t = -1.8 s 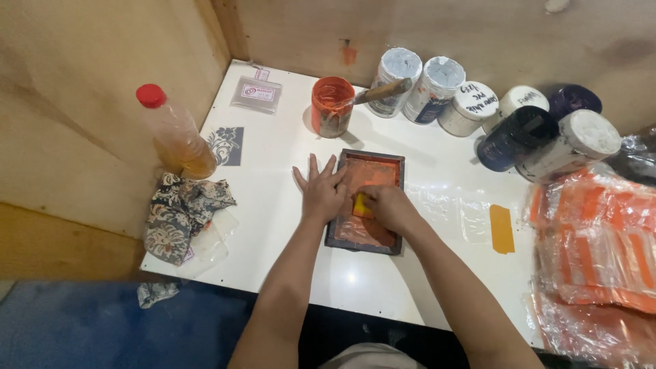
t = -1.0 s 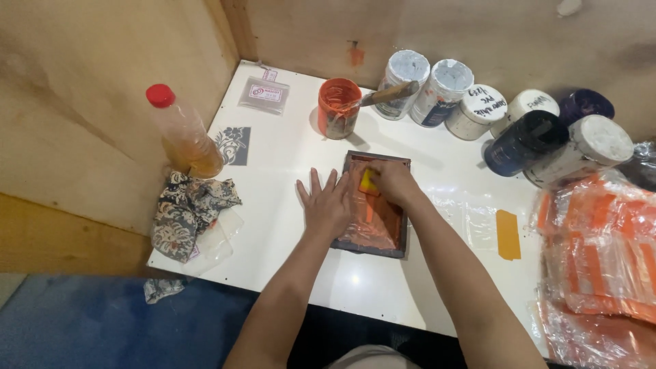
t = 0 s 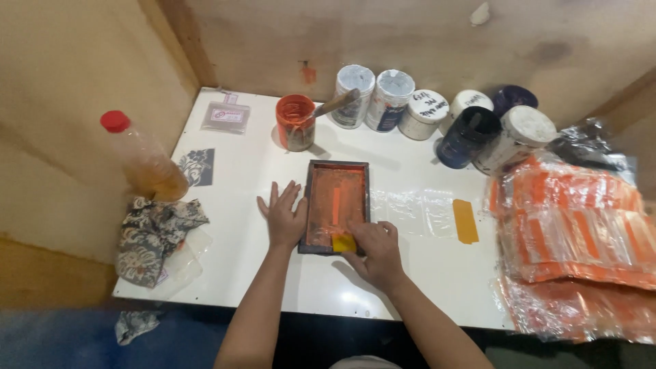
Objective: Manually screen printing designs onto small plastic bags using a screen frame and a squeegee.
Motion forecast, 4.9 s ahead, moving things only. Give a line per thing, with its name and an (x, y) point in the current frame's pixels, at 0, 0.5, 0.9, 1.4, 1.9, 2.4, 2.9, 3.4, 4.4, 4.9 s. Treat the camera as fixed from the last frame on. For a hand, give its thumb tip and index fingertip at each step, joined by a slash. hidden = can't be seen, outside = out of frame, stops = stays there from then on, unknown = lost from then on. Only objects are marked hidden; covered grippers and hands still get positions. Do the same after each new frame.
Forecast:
dark wooden screen printing frame: (336, 207) (336, 207) (336, 207) (336, 207) (336, 207) (336, 207) (339, 207) (337, 205) (324, 206) (378, 211)
small yellow squeegee: (343, 242) (345, 241) (345, 241) (345, 241) (345, 241) (345, 241) (345, 241) (343, 241) (328, 244) (384, 254)
left hand: (304, 199)/(300, 187) (302, 196)/(299, 186) (304, 196)/(301, 187) (305, 198)/(301, 189) (300, 196)/(298, 191) (317, 188)/(298, 178) (324, 190)/(309, 178) (314, 190)/(307, 179) (300, 189)/(292, 178) (359, 195)/(348, 182)
right hand: (339, 254)/(346, 226) (380, 210)/(383, 197) (382, 209)/(385, 203) (431, 202)/(404, 189) (391, 204)/(389, 202) (397, 195)/(394, 183) (380, 202)/(388, 187) (379, 202)/(388, 187) (399, 203)/(394, 193) (402, 232)/(412, 209)

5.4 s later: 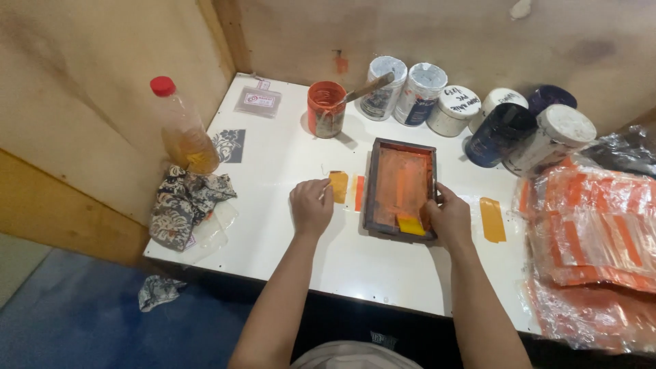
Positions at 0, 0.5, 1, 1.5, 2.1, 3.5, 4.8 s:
small yellow squeegee: (411, 224) (408, 233) (407, 233) (408, 235) (408, 237) (406, 235) (402, 232)
left hand: (327, 187)/(329, 183) (364, 224)/(352, 223) (373, 239)/(347, 233) (348, 198)/(343, 209) (337, 190)/(337, 196) (340, 192)/(338, 194) (373, 198)/(372, 189)
right hand: (430, 206)/(434, 186) (427, 212)/(432, 191) (425, 213)/(429, 194) (424, 215)/(427, 197) (422, 219)/(426, 202) (421, 214)/(427, 197) (416, 211)/(422, 195)

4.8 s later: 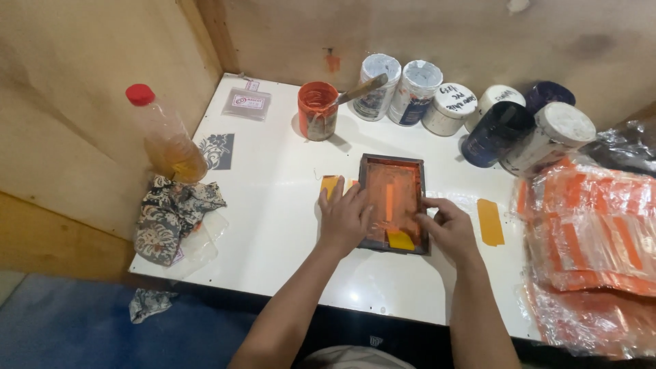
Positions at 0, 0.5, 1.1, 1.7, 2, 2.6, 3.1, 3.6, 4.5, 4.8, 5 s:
small yellow squeegee: (400, 240) (399, 239) (403, 241) (403, 241) (403, 241) (403, 241) (401, 226) (383, 225) (399, 229) (410, 231) (414, 216)
left hand: (369, 205)/(367, 195) (337, 190)/(344, 180) (345, 199)/(350, 189) (342, 199)/(348, 190) (342, 196)/(348, 188) (370, 198)/(374, 180) (362, 201)/(373, 175) (363, 208)/(371, 176) (362, 197)/(376, 176) stops
right hand: (413, 218)/(419, 200) (404, 246)/(402, 224) (450, 213)/(447, 203) (449, 212)/(447, 203) (451, 207)/(448, 202) (396, 254)/(395, 235) (410, 230)/(403, 222) (385, 234)/(382, 226) (410, 237)/(404, 236) (426, 235)/(415, 236) (426, 213)/(413, 209)

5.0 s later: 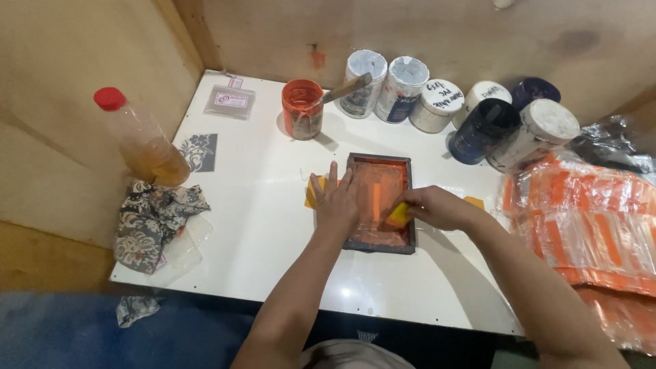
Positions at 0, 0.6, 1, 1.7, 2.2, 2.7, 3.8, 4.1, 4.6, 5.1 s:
small yellow squeegee: (399, 214) (384, 183) (377, 215) (385, 191) (372, 222) (377, 178) (387, 194) (388, 226) (383, 227) (389, 181)
right hand: (409, 212)/(397, 208) (390, 189)/(382, 179) (385, 221)/(375, 213) (389, 195)/(387, 193) (371, 227)/(367, 218) (377, 182)/(378, 179) (392, 194)/(390, 189) (393, 225)/(391, 222) (389, 230)/(382, 224) (390, 180)/(387, 171)

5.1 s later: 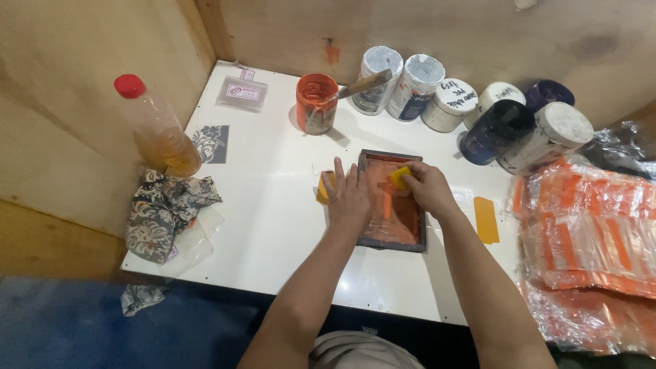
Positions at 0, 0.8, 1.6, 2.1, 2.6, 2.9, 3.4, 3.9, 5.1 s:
small yellow squeegee: (401, 178) (391, 167) (383, 225) (382, 233) (387, 236) stops
left hand: (360, 189)/(362, 174) (360, 190)/(362, 175) (360, 190)/(362, 173) (357, 191)/(360, 174) (331, 176)/(326, 164) (321, 185)/(307, 169) (341, 201)/(309, 163) stops
right hand: (402, 177)/(399, 168) (391, 167)/(391, 161) (386, 228)/(378, 220) (388, 237)/(380, 233) (426, 206)/(427, 198) (425, 203)/(430, 202) (409, 221)/(421, 208) (412, 222)/(421, 206) (418, 223)/(420, 205)

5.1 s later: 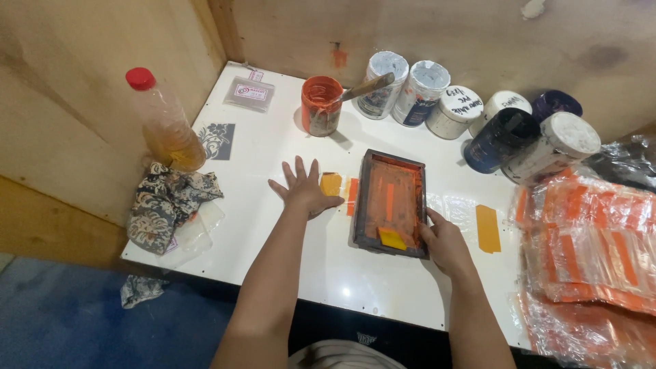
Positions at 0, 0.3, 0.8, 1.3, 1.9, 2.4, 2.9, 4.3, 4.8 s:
dark wooden screen printing frame: (392, 203) (393, 202) (395, 201) (444, 206) (428, 208) stops
small yellow squeegee: (392, 238) (393, 238) (397, 237) (444, 241) (429, 243) (428, 245) stops
left hand: (345, 199)/(314, 162) (344, 199)/(314, 161) (343, 200)/(314, 162) (343, 198)/(314, 162) (341, 199)/(314, 162) (340, 200)/(315, 162) (339, 200)/(315, 162) (342, 191)/(312, 162) (344, 181)/(313, 162)
right hand: (418, 227)/(422, 211) (418, 227)/(421, 211) (418, 226)/(420, 210) (474, 232)/(478, 214) (457, 233)/(459, 215) (455, 233)/(459, 216) (456, 234)/(459, 217) (481, 218)/(491, 207) (485, 252)/(487, 217)

